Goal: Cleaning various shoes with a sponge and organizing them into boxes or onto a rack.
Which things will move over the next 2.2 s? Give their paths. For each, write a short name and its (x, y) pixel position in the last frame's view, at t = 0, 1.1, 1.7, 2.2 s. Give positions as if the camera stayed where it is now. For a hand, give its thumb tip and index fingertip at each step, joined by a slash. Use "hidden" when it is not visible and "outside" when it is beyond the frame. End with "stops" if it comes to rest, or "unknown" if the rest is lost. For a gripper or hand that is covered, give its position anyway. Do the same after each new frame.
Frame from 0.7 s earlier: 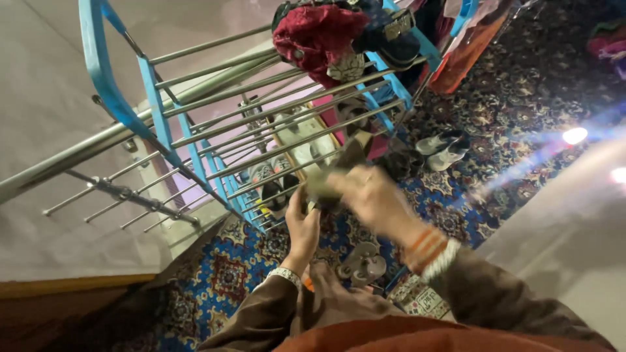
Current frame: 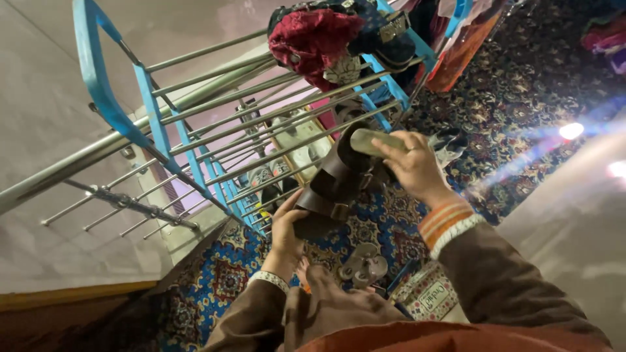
dark brown buckled sandal: (333, 183) (332, 186) (339, 183) (344, 193)
olive shoe-cleaning sponge: (378, 143) (361, 153) (375, 209) (410, 226)
left hand: (306, 214)/(307, 188) (313, 217)/(321, 203) (324, 215)/(331, 200) (326, 227)/(334, 206)
right hand: (386, 164)/(374, 142) (375, 177)/(378, 151) (392, 232)/(392, 211) (401, 250)/(400, 232)

